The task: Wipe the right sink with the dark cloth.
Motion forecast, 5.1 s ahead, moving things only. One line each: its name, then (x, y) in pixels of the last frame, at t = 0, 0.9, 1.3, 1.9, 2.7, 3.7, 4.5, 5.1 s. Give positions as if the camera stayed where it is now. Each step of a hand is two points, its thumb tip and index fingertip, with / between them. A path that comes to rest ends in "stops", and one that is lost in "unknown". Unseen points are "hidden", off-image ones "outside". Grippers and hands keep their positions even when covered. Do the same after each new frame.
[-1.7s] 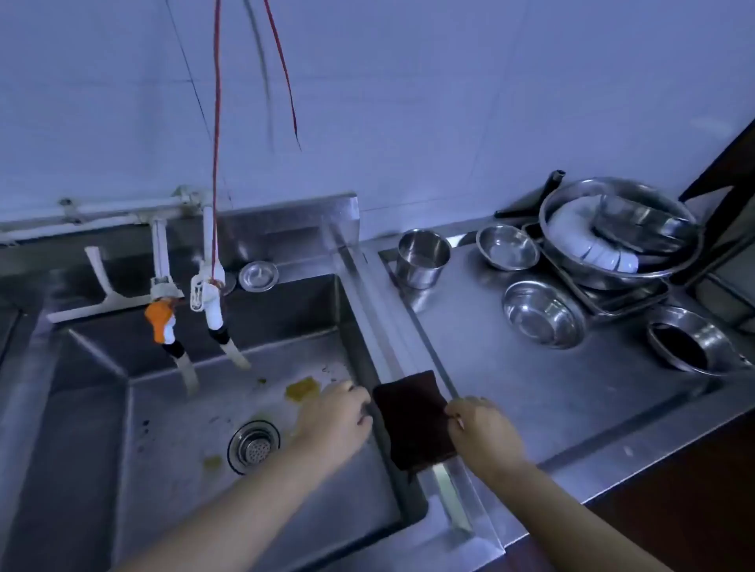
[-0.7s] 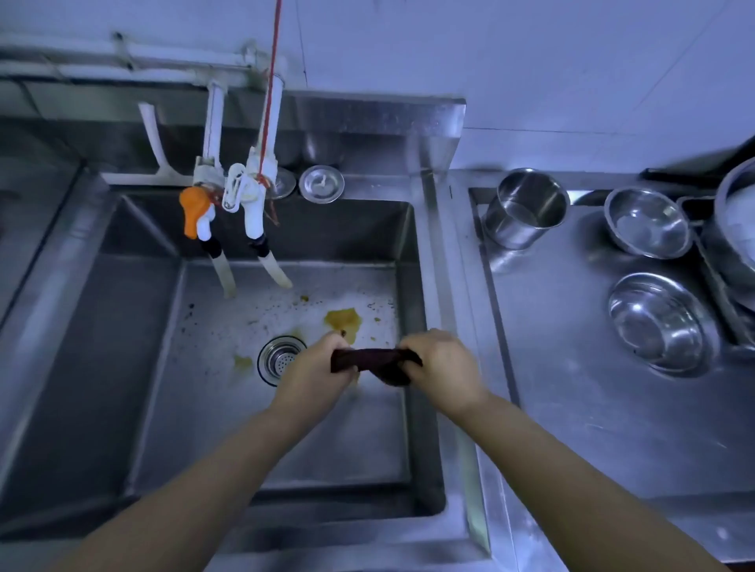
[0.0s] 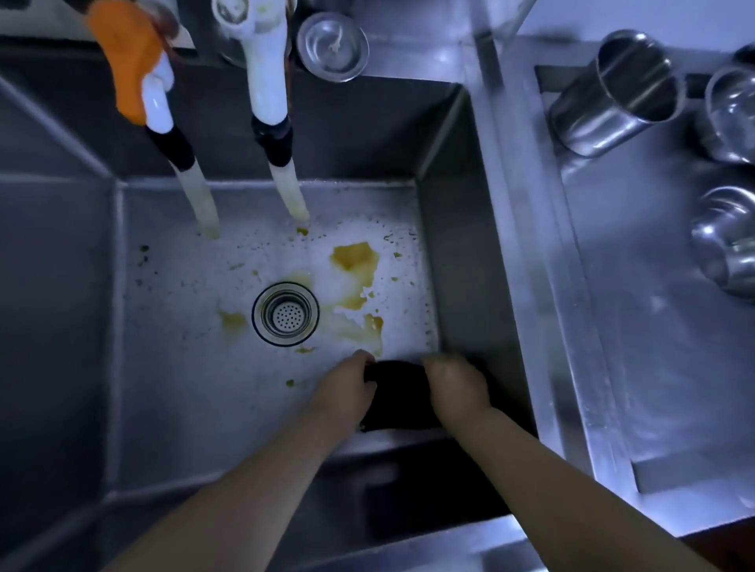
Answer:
dark brown cloth: (399, 395) (395, 298) (405, 388) (396, 235) (381, 276) (367, 239) (342, 291) (338, 401)
left hand: (365, 381)/(372, 367) (330, 378)/(322, 316) (331, 366)/(325, 309) (321, 338)/(331, 304) (318, 348)/(329, 304) (257, 402)/(235, 331) (256, 408)/(237, 334) (256, 409)/(237, 334)
right hand: (436, 366)/(424, 363) (368, 308)/(396, 271) (369, 394)/(407, 357) (372, 234)/(396, 207) (355, 289)/(358, 252) (338, 253)/(346, 215) (322, 322)/(314, 285) (321, 440)/(308, 389)

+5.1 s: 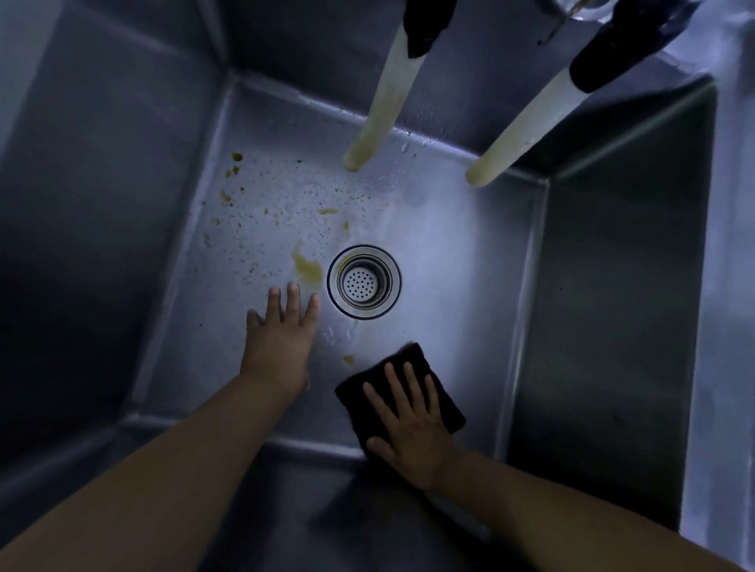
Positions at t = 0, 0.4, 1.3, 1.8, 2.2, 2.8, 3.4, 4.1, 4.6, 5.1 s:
dark brown cloth: (399, 401) (440, 259) (372, 229) (430, 204) (404, 348) (305, 247) (447, 240) (352, 135) (279, 123) (437, 147)
left hand: (308, 378)/(313, 290) (304, 369)/(311, 288) (305, 375)/(312, 286) (304, 373)/(310, 289) (285, 373)/(292, 294) (241, 356)/(220, 270) (249, 337)/(236, 272) (252, 312)/(225, 254) (251, 316)/(227, 258) (255, 320)/(227, 261)
right hand: (368, 437)/(370, 377) (402, 262)/(428, 226) (345, 257)/(337, 216) (399, 215)/(408, 176) (369, 362)/(384, 324) (276, 269)/(280, 222) (412, 242)/(436, 207) (306, 114)/(366, 115) (259, 138)/(246, 101) (420, 161)/(431, 125)

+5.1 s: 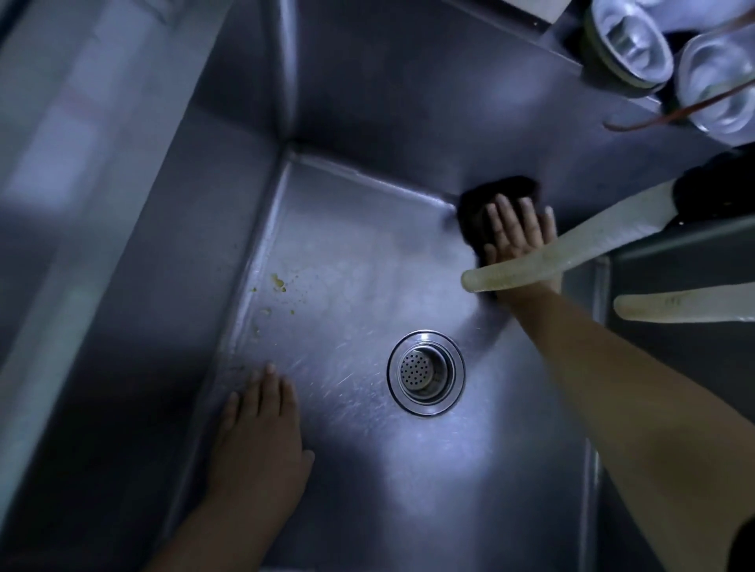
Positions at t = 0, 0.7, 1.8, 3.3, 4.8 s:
dark brown cloth: (505, 230) (452, 220) (315, 257) (262, 352) (336, 319)
left hand: (316, 433)/(284, 360) (314, 426)/(282, 358) (125, 503)/(133, 455) (94, 513)/(66, 511) (126, 504)/(111, 497)
right hand: (487, 244)/(497, 206) (407, 227)/(433, 190) (275, 279)/(297, 226) (239, 405)/(232, 362) (300, 353)/(292, 301)

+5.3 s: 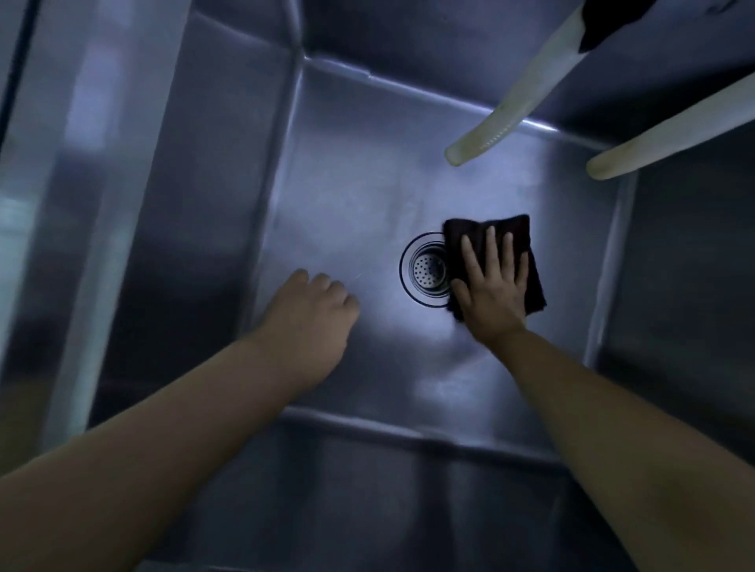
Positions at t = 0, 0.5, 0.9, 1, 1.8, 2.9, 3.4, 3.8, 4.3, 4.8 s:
dark brown cloth: (493, 267) (459, 276) (461, 286) (464, 286) (460, 287) (438, 207) (378, 226) (496, 220) (448, 315) (346, 340)
left hand: (343, 326)/(351, 297) (385, 311)/(417, 257) (389, 315)/(420, 259) (391, 318)/(420, 261) (397, 320)/(425, 262) (325, 310)/(318, 242) (329, 337)/(312, 261) (327, 339)/(314, 264) (328, 341)/(314, 266) (300, 277)/(303, 263)
right hand: (456, 281)/(469, 241) (417, 280)/(427, 272) (427, 287)/(422, 283) (428, 290)/(428, 282) (419, 284)/(428, 281) (393, 226)/(408, 179) (344, 259)/(342, 208) (452, 238)/(466, 192) (404, 339)/(420, 291) (322, 375)/(307, 331)

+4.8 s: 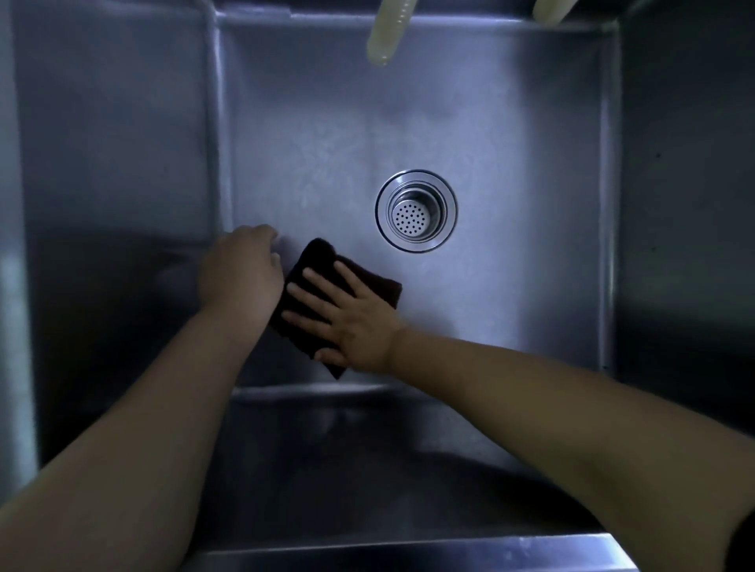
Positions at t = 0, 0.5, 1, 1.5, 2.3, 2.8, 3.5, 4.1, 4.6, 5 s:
dark brown cloth: (336, 307) (484, 298) (535, 90) (584, 121) (554, 356) (369, 381) (324, 229) (392, 248) (398, 414) outside
left hand: (266, 249)/(267, 234) (347, 297)/(343, 253) (373, 317)/(383, 269) (377, 317)/(390, 277) (186, 337)/(191, 286) (85, 305)/(102, 284) (77, 296)/(91, 300) (72, 299)/(82, 310) (136, 467)/(143, 376) outside
right hand: (320, 348)/(293, 306) (465, 340)/(441, 291) (483, 119)/(496, 61) (542, 142)/(560, 91) (494, 367)/(555, 333) (334, 413)/(338, 389) (297, 275)/(284, 222) (385, 278)/(358, 237) (379, 377)/(344, 396) unknown

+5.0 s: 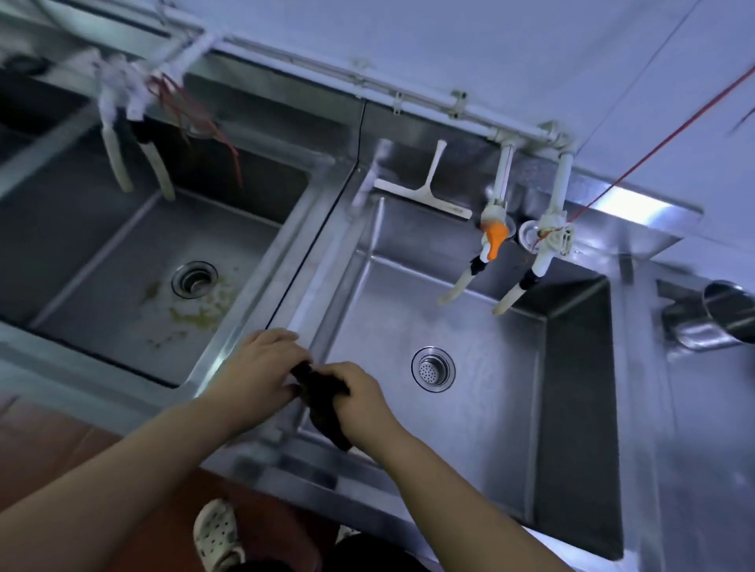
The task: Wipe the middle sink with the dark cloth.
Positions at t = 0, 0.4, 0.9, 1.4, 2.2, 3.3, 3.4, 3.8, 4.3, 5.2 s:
dark brown cloth: (323, 401) (104, 356) (19, 297) (128, 295) (188, 327) (281, 247) (280, 247) (210, 313) (232, 270) (156, 237)
left hand: (299, 391)/(308, 365) (81, 342)/(54, 348) (5, 292)/(2, 291) (99, 290)/(107, 292) (129, 304)/(142, 300) (127, 325)/(138, 278) stops
right hand: (317, 385)/(305, 383) (115, 353)/(104, 347) (3, 307)/(15, 304) (153, 300)/(144, 290) (197, 333)/(206, 326) (265, 246)/(284, 232) (263, 247)/(283, 232) (183, 325)/(211, 300) (211, 275)/(234, 253) (134, 245)/(147, 223)

